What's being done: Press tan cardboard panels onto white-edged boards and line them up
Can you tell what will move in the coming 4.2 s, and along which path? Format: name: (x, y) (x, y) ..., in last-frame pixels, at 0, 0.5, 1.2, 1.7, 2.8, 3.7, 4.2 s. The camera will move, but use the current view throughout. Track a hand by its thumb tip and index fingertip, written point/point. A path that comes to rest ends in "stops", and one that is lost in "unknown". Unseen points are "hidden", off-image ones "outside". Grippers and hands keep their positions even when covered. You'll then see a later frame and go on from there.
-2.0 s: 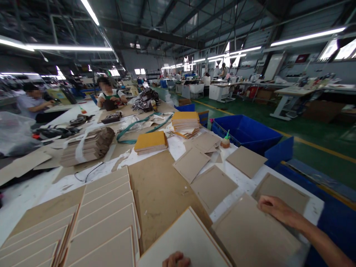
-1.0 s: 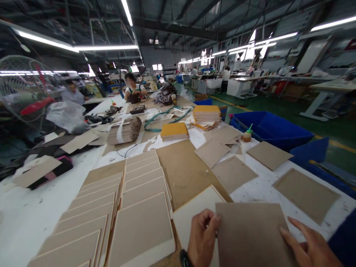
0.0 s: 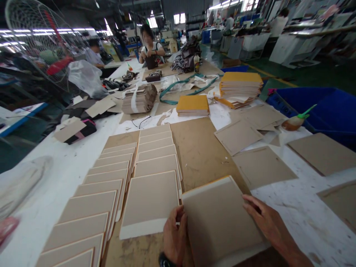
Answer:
tan cardboard panel: (221, 221) (219, 219) (219, 216) (219, 218) (218, 213) (223, 213) (222, 221)
white board with yellow edge: (220, 219) (220, 219) (220, 219) (220, 219) (220, 219) (224, 221) (223, 232)
left hand: (186, 213)/(186, 208) (185, 211)/(184, 206) (186, 208)/(184, 205) (184, 208)/(184, 208) (215, 223)/(210, 200) (216, 229)/(209, 204) (189, 216)/(189, 209)
right hand: (245, 204)/(241, 198) (243, 201)/(241, 197) (242, 199)/(240, 195) (241, 200)/(242, 198) (237, 195)/(232, 186) (232, 182)/(233, 183) (241, 195)/(234, 192)

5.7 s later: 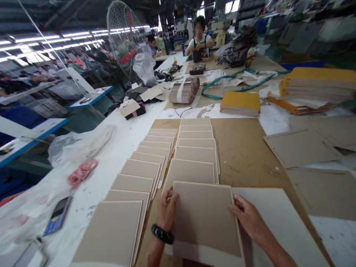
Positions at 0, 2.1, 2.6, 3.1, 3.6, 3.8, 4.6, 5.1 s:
tan cardboard panel: (203, 215) (214, 185) stops
tan cardboard panel: (325, 193) (325, 193) (338, 186) outside (302, 196) (310, 208) (271, 237) (271, 230)
white board with yellow edge: (203, 224) (184, 200) stops
right hand: (229, 204)/(224, 200) outside outside outside (323, 221)/(317, 213) outside (317, 239)/(308, 226) (316, 234)/(305, 221)

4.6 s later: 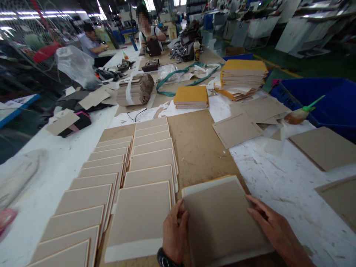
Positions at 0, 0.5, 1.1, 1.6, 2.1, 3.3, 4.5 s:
tan cardboard panel: (222, 221) (222, 214) (221, 212) (223, 214) (219, 212) (214, 209) (205, 216)
white board with yellow edge: (221, 221) (221, 221) (221, 221) (221, 221) (221, 221) (221, 221) (206, 223)
left hand: (185, 211)/(184, 200) (185, 204)/(185, 192) (187, 203)/(186, 191) (175, 201)/(178, 194) (198, 220)/(204, 206) (221, 219)/(208, 189) (162, 228)/(163, 211)
right hand: (251, 208)/(247, 198) (250, 205)/(245, 195) (249, 203)/(244, 193) (249, 203)/(246, 195) (249, 203)/(245, 193) (217, 200)/(215, 182) (226, 187)/(226, 181)

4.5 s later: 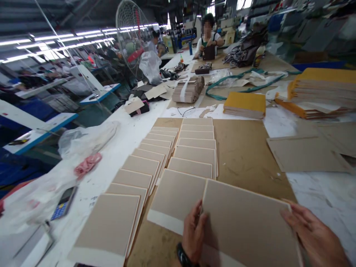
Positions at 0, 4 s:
tan cardboard panel: (248, 226) (214, 190)
tan cardboard panel: (306, 154) (318, 157)
white board with yellow edge: (248, 234) (214, 192)
left hand: (204, 213)/(203, 200) (327, 237)/(311, 221)
right hand: (284, 209)/(281, 203) outside

